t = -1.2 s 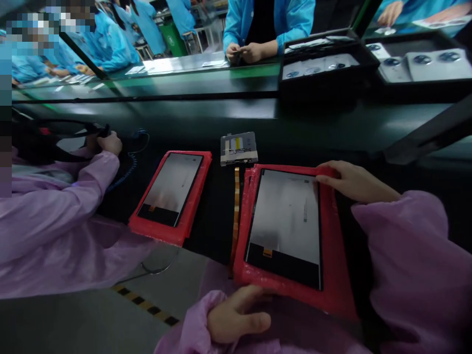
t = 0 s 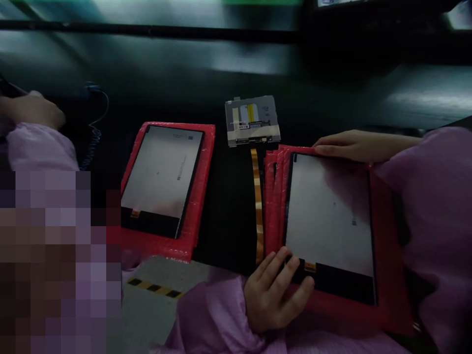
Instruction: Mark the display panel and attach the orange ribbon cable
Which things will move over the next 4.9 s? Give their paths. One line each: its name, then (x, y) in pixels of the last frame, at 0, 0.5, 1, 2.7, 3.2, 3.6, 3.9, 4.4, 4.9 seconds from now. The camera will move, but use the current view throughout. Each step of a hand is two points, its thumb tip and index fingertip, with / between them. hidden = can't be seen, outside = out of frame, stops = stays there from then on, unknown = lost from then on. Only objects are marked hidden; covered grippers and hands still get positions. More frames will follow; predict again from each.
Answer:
display panel on red bubble wrap: (330, 224) (325, 225) (319, 223) (311, 233) (323, 235) (345, 235) stops
blue marker pen: hidden hidden hidden hidden hidden outside (318, 304) outside outside
blue pen cap: hidden hidden hidden hidden hidden (421, 247) (241, 334) (279, 331) (307, 330)
left hand: (300, 289)/(310, 282) (270, 313)/(270, 313) (271, 287)/(272, 305) (268, 298)/(257, 295) (280, 308)/(275, 312) (298, 313)/(301, 284) (341, 308)/(336, 252) outside outside
right hand: (311, 149)/(311, 158) (415, 192)/(408, 170) (382, 267)/(358, 243) (349, 165)/(347, 163) (362, 159)/(362, 157) outside (377, 312)/(382, 297) outside outside/(468, 344)

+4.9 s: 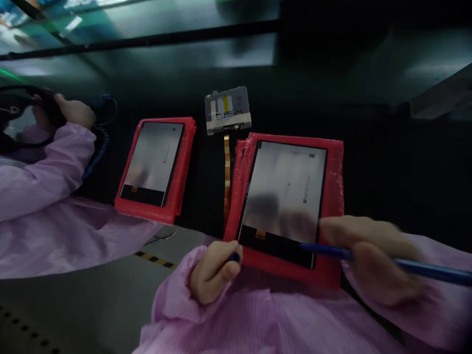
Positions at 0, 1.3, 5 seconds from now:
blue marker pen: (387, 263) (328, 255) hidden
blue pen cap: (235, 258) (254, 262) hidden
orange ribbon cable: (227, 179) (227, 179) (206, 186)
left hand: (246, 273)/(240, 277) (265, 270)/(258, 266) (191, 208)/(210, 208)
right hand: (346, 240)/(338, 262) (278, 233)/(292, 247) unknown

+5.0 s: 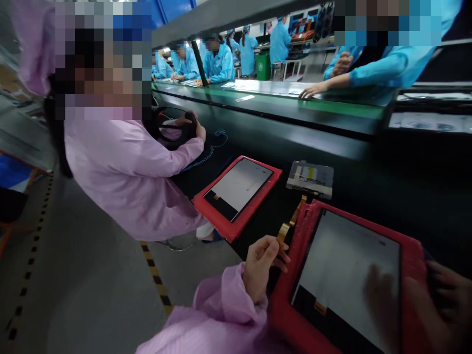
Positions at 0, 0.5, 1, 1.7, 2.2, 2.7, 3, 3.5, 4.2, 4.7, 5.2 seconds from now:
orange ribbon cable: (286, 228) (311, 237) (303, 218) (293, 196) (306, 179) (328, 220) (344, 249) (335, 253) (326, 261) stops
left hand: (279, 239)/(282, 249) (305, 269)/(308, 275) (293, 268)/(296, 252) (293, 272)/(302, 258) (293, 267)/(304, 252) (306, 293)/(312, 279) (320, 321)/(323, 306) (320, 319)/(321, 313) (318, 319)/(319, 316) stops

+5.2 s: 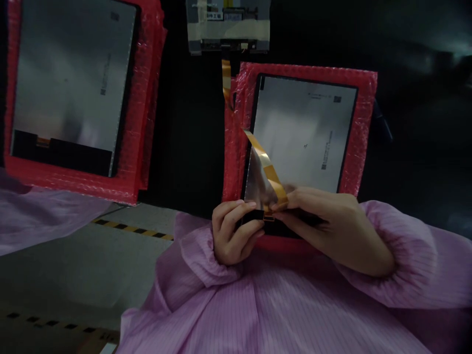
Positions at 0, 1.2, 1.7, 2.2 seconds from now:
left hand: (261, 229)/(261, 223) (263, 227)/(252, 227) (262, 227)/(253, 226) (262, 228)/(257, 225)

